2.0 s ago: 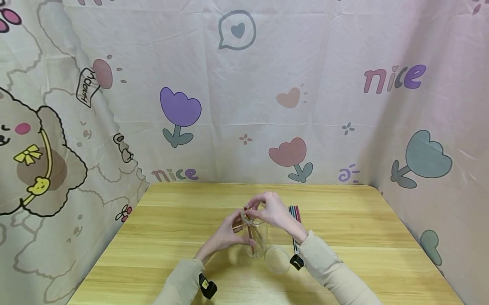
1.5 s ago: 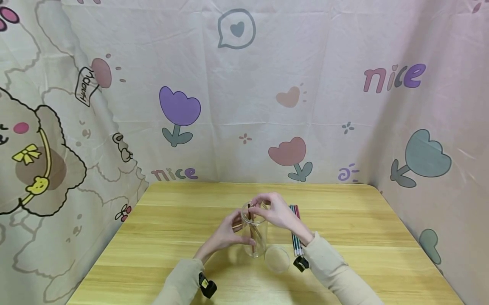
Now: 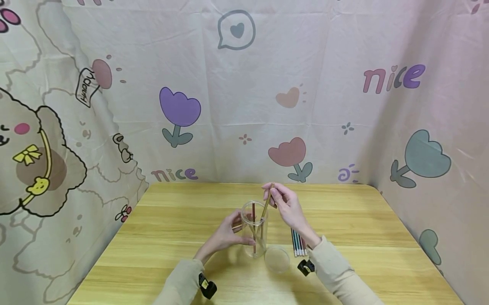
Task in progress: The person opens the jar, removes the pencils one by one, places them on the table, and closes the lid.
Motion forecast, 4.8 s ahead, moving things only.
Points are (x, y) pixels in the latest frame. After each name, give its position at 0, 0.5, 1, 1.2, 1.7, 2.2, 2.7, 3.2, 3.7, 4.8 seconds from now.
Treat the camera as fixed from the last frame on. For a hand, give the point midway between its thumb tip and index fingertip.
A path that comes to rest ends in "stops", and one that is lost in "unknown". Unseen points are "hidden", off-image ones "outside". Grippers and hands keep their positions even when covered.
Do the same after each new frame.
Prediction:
yellow pencil: (264, 209) (268, 202) (277, 192) (282, 188) (291, 182) (302, 183) (307, 188) (308, 197) (310, 203) (309, 215)
right hand: (263, 190) (272, 181) (286, 173) (292, 169) (300, 162) (308, 161) (306, 165) (304, 173) (304, 179) (302, 195)

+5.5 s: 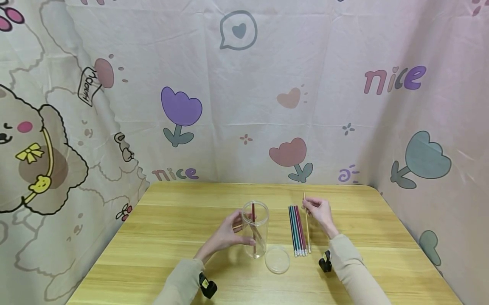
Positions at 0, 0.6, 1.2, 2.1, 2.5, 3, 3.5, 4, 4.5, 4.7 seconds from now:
right hand: (301, 202) (300, 208) (299, 212) (298, 214) (298, 214) (298, 215) (298, 214) (298, 212) (298, 206) (298, 203)

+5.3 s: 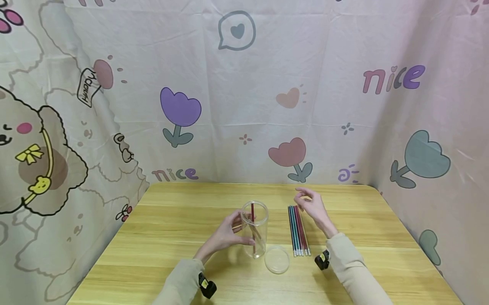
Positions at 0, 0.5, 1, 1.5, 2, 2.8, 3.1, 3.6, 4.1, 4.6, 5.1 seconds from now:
right hand: (292, 196) (286, 191) (277, 190) (266, 193) (255, 201) (244, 213) (241, 216) (240, 218) (240, 218) (242, 214) (247, 207)

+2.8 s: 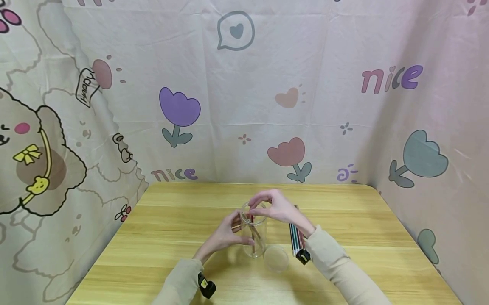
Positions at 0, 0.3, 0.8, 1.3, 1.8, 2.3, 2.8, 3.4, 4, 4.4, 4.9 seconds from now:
yellow pencil: hidden hidden (253, 230) (253, 230) (253, 228) (252, 225) (256, 216) (262, 208) (269, 199) (277, 194) (290, 188)
right hand: (243, 212) (240, 215) (239, 217) (239, 218) (242, 214) (247, 207) (255, 196) (268, 182) (280, 178) (288, 176) (301, 174)

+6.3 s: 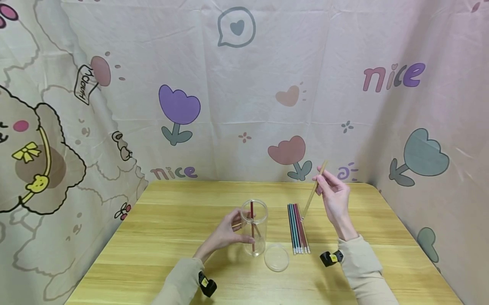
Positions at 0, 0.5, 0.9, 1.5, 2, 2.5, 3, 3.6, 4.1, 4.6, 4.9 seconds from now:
yellow pencil: (315, 191) (314, 195) (313, 204) (313, 212) (312, 217) (309, 220) (308, 222) (307, 224) stops
right hand: (315, 172) (314, 179) (310, 185) (309, 195) (306, 200) (304, 205) (301, 208) (300, 211) (300, 213) stops

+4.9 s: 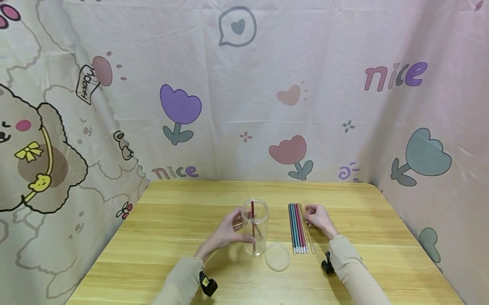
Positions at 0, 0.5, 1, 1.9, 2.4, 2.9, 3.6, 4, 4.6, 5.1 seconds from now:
right hand: (302, 215) (301, 215) (301, 214) (297, 204) (288, 200) (277, 200) (265, 205) (258, 212) (250, 222) (250, 225)

